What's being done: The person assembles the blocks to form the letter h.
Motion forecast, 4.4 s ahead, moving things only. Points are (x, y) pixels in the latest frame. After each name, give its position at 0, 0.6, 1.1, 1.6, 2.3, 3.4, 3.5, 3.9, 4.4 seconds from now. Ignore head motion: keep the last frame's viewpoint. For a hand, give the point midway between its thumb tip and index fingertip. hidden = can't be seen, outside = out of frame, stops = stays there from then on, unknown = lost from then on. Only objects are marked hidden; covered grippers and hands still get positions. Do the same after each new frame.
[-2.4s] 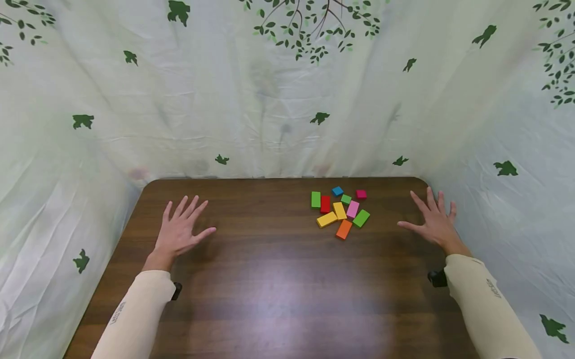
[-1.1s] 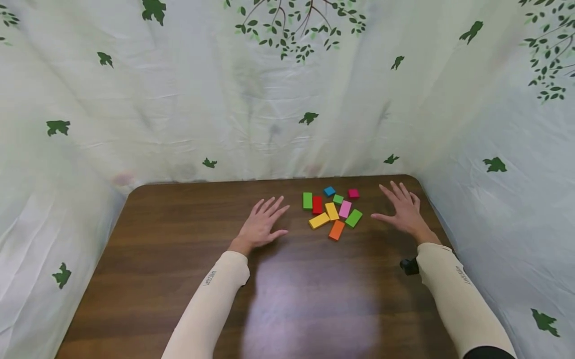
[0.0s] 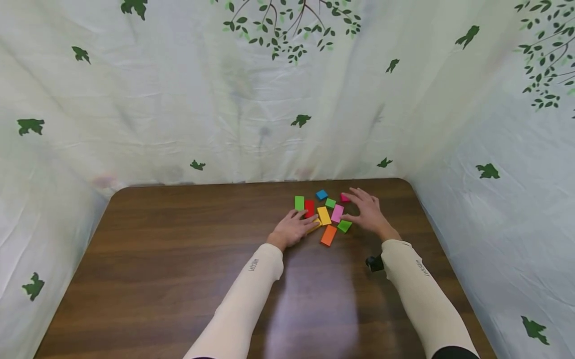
yellow rectangular block: (314, 222) (312, 224) (300, 233) (274, 236) (249, 246) (231, 263) stops
left hand: (306, 229) (304, 231) (294, 236) (270, 236) (243, 246) (224, 260) stops
right hand: (334, 206) (332, 208) (326, 206) (315, 205) (306, 207) (297, 210) (298, 210) unknown

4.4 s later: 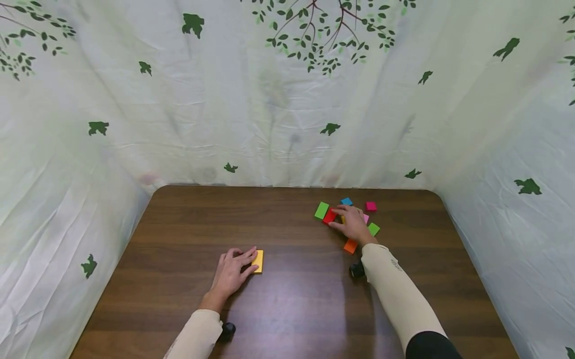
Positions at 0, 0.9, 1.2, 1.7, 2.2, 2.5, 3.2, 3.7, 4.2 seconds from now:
red rectangular block: (330, 215) (330, 217) (329, 220) (324, 225) (314, 228) (307, 227) (291, 223) (279, 224) (268, 229)
right hand: (322, 216) (321, 220) (321, 223) (313, 229) (304, 232) (298, 230) (283, 226) (270, 227) (260, 231)

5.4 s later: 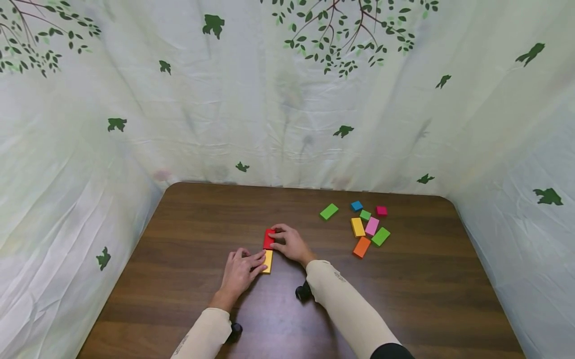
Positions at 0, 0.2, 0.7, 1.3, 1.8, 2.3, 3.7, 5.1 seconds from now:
green rectangular block: (329, 211) (329, 211) (329, 211) (329, 211) (329, 211) (329, 211) (302, 211) (271, 221)
right hand: (261, 239) (261, 240) (261, 241) (261, 241) (290, 221) (318, 212) (293, 215) (263, 224)

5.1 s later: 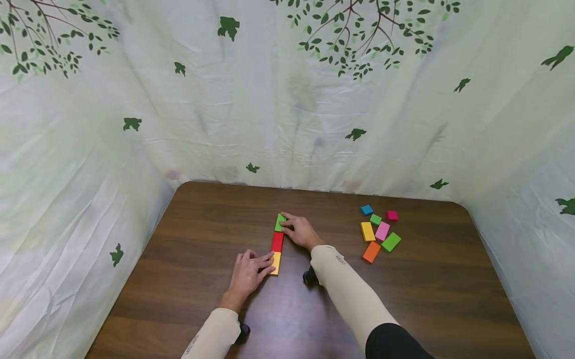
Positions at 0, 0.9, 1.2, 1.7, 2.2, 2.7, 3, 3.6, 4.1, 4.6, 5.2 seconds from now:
yellow rectangular block: (367, 231) (367, 231) (367, 231) (367, 231) (367, 231) (367, 231) (369, 231) (369, 232) (364, 230) (356, 227) (343, 220)
right hand: (272, 225) (272, 227) (272, 227) (283, 227) (302, 230) (344, 226) (358, 229) (358, 231) (351, 232) (345, 228) (332, 222)

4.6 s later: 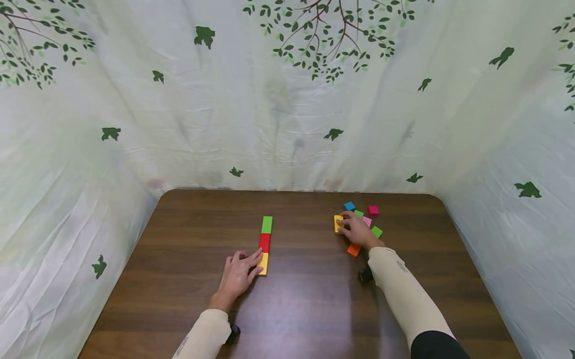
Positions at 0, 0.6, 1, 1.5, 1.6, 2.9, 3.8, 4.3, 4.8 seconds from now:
yellow rectangular block: (339, 223) (326, 217) (315, 212) (299, 207) (298, 207) (271, 207) stops
right hand: (329, 225) (316, 220) (306, 214) (290, 211) (289, 211) (263, 210) (259, 212) stops

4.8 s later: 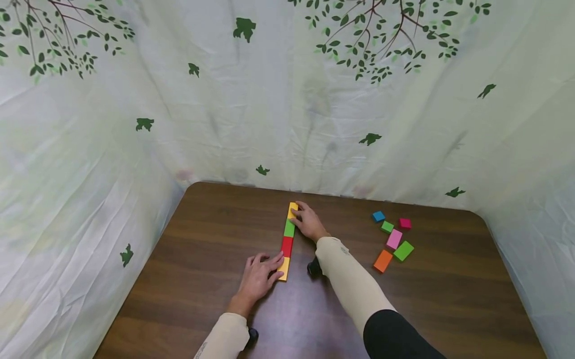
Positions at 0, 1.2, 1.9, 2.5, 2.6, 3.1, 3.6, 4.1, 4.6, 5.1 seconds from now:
orange rectangular block: (383, 260) (383, 260) (383, 260) (391, 263) (391, 263) (391, 262) (381, 263) (361, 267) (346, 274) (342, 276)
right hand: (283, 214) (301, 218) (347, 230) (373, 254) (374, 256) (374, 260) (365, 263) (345, 265) (330, 269) (327, 271)

